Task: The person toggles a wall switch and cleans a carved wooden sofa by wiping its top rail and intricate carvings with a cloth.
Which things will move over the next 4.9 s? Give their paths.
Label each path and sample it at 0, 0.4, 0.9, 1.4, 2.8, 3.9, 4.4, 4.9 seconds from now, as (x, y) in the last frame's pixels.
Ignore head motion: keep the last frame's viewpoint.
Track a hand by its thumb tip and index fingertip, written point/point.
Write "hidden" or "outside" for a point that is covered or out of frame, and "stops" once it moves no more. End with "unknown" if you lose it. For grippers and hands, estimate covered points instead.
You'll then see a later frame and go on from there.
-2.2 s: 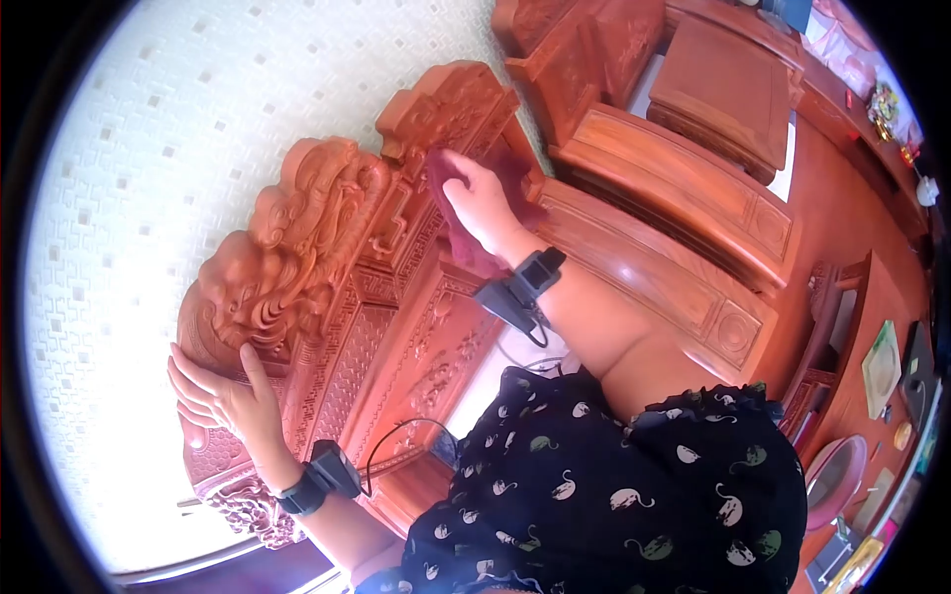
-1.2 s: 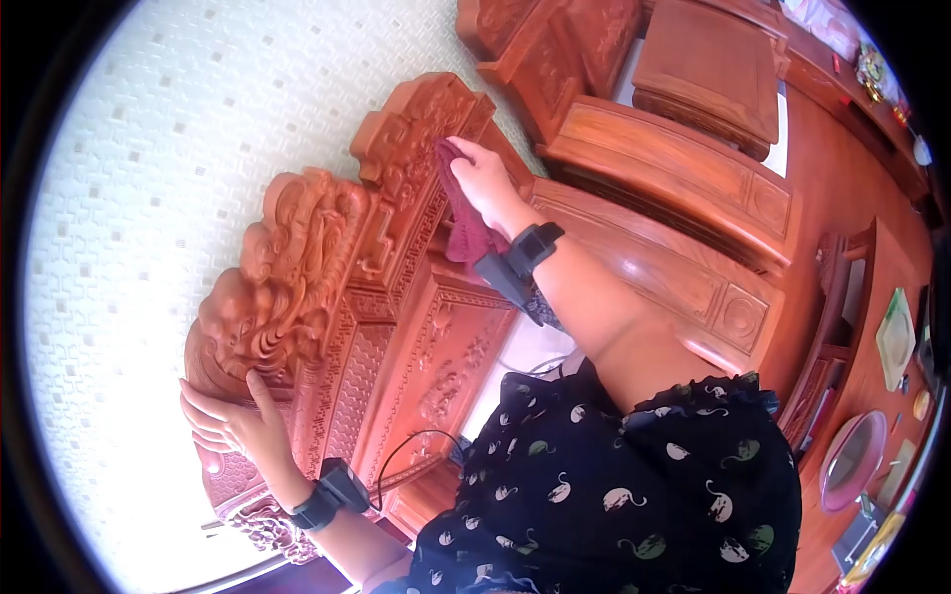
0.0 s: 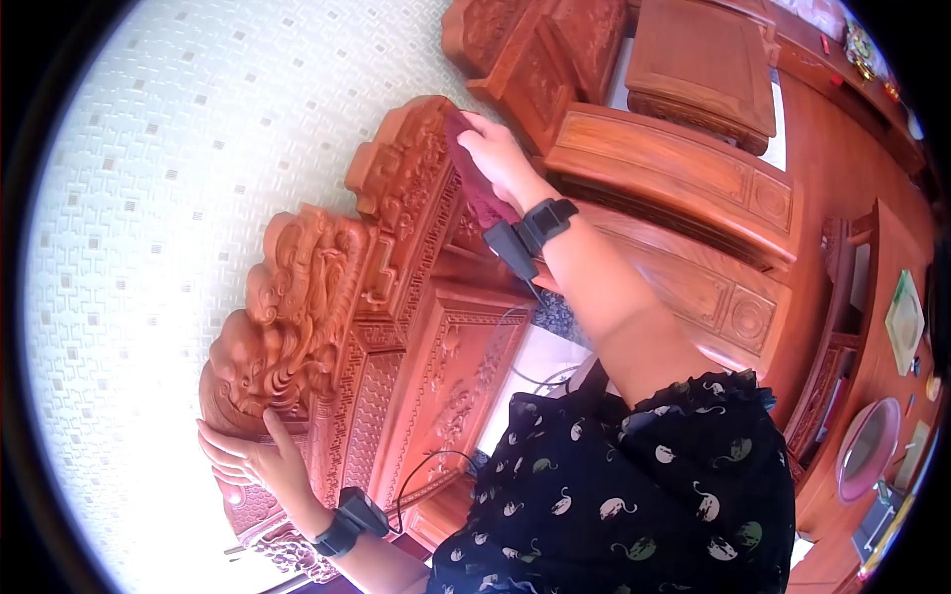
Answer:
maroon cleaning cloth: (474, 175) (477, 200) (473, 170) (484, 217) (493, 167) (453, 172) (440, 155) (447, 149)
right hand: (460, 138)/(450, 118) (463, 149)/(449, 136) (463, 130)/(448, 120) (474, 178)/(461, 160) (430, 142)/(447, 128) (441, 130)/(447, 124) (436, 116)/(444, 107) (440, 116)/(456, 107)

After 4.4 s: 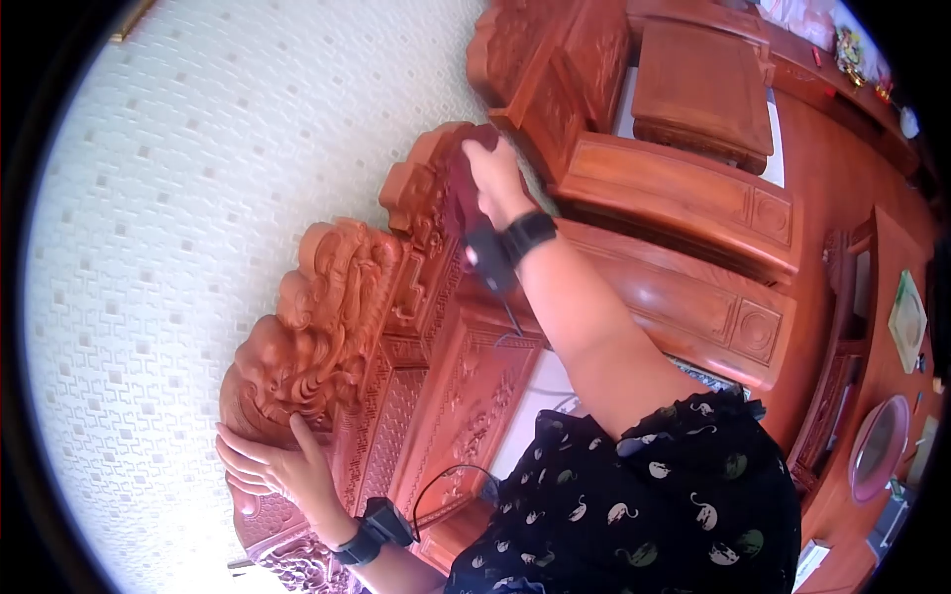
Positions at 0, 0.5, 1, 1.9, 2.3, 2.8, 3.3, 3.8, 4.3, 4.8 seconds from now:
maroon cleaning cloth: (468, 178) (474, 173) (487, 212) (514, 188) (478, 199) (481, 196) (481, 204) (477, 219) (482, 222) (474, 229)
right hand: (465, 140)/(471, 133) (468, 141)/(482, 133) (479, 168)/(477, 161) (458, 167)/(475, 150) (466, 161)/(472, 152) (462, 161)/(475, 151) (463, 159)/(464, 150) (460, 180)/(469, 166) (455, 185)/(474, 168) (462, 189)/(471, 174)

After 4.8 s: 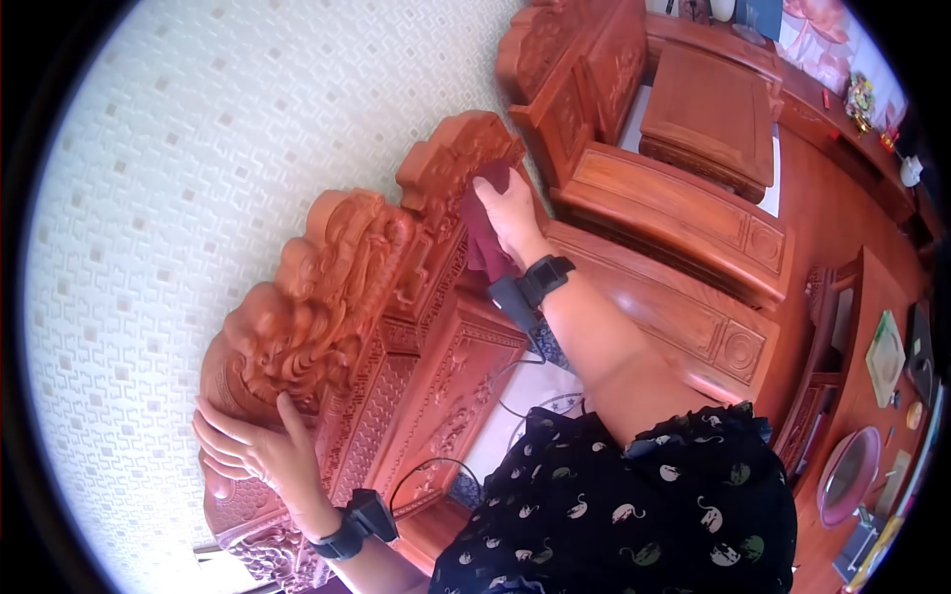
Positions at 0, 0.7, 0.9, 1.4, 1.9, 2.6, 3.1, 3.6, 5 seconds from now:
maroon cleaning cloth: (484, 220) (520, 213) (548, 184) (517, 203) (508, 204) (513, 224) (503, 236) (488, 214) (462, 305)
right hand: (479, 178)/(488, 165) (519, 177)/(520, 168) (499, 172)/(504, 164) (489, 179)/(494, 174) (491, 178)/(485, 171) (492, 193)/(495, 189) (492, 201)/(497, 199) (486, 191)/(490, 183) (468, 251)/(455, 238)

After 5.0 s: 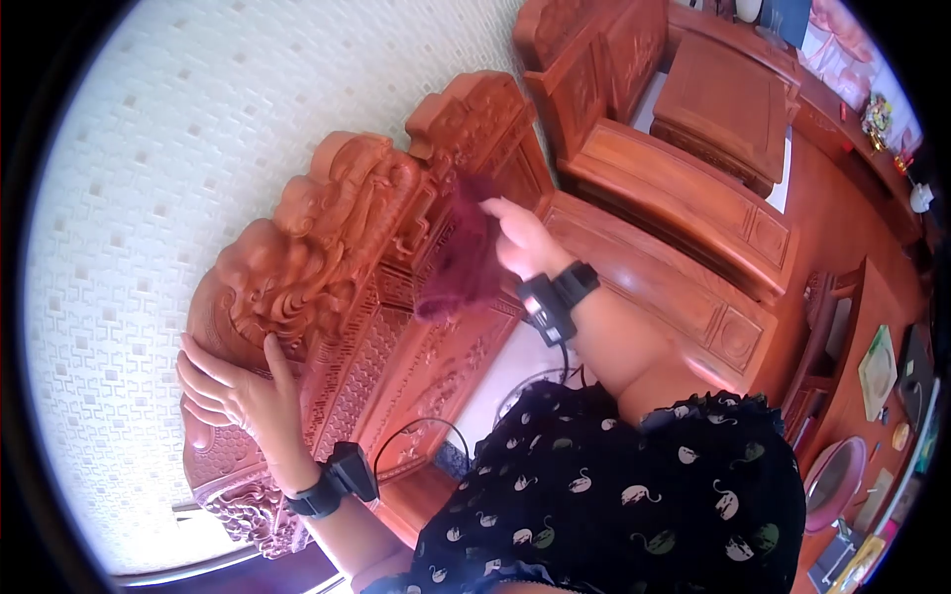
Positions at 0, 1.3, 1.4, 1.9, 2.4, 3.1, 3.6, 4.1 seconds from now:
maroon cleaning cloth: (462, 258) (505, 177) (497, 195) (486, 195) (470, 217) (507, 205) (493, 186) (447, 197)
right hand: (473, 204)/(460, 190) (476, 204)/(466, 190) (469, 208)/(462, 194) (467, 206)/(460, 185) (463, 210)/(460, 194) (501, 201)/(495, 187) (466, 202)/(468, 183) (453, 215)/(444, 198)

